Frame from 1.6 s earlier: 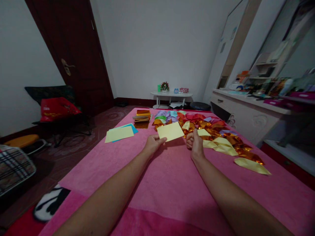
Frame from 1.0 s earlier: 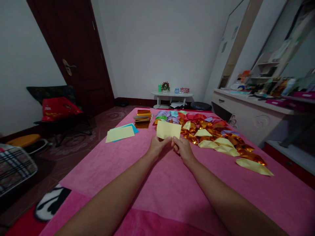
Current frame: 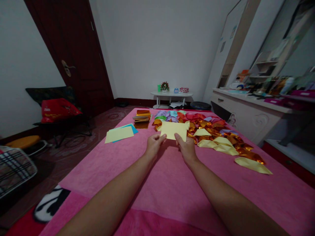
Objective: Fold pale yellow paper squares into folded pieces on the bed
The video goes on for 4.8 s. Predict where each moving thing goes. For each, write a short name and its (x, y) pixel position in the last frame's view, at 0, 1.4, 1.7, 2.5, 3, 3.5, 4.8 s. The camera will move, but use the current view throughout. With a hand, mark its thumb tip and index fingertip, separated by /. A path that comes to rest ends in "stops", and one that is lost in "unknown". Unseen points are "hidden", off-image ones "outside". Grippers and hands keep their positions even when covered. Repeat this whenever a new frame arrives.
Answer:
pale yellow paper sheet: (174, 131) (167, 130) (167, 131) (167, 133) (167, 134) (167, 137) (165, 126)
left hand: (167, 134)/(164, 142) (161, 133)/(160, 140) (161, 133)/(159, 140) (161, 134)/(160, 141) (161, 137)/(162, 141) (161, 138)/(162, 142) (166, 134)/(165, 136)

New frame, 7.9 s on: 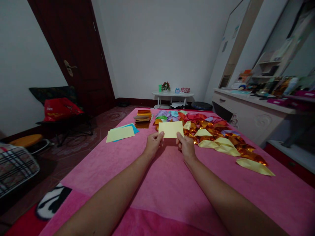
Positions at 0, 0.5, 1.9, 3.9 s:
pale yellow paper sheet: (171, 130) (170, 128) (164, 132) (165, 134)
left hand: (165, 132)/(162, 143) (164, 132)/(163, 142) (170, 136)/(169, 142) (167, 139)/(167, 144)
right hand: (178, 133)/(177, 143) (181, 132)/(179, 133) (169, 142)/(167, 144) (166, 147)/(167, 147)

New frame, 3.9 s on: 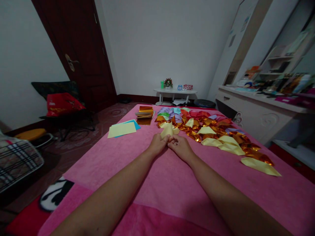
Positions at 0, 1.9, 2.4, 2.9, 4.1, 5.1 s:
pale yellow paper sheet: (167, 130) (168, 131) (166, 127) (171, 130) (172, 146) (168, 139)
right hand: (168, 144)/(169, 144) (168, 144)/(169, 144) (173, 135)/(175, 135) (174, 135)/(175, 141) (173, 136)/(172, 138) (176, 134)/(178, 131)

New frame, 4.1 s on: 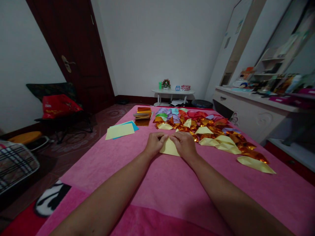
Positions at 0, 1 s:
pale yellow paper sheet: (170, 147) (166, 140)
left hand: (168, 136)/(168, 141) (159, 128)/(157, 136)
right hand: (171, 137)/(170, 139) (174, 135)/(175, 132)

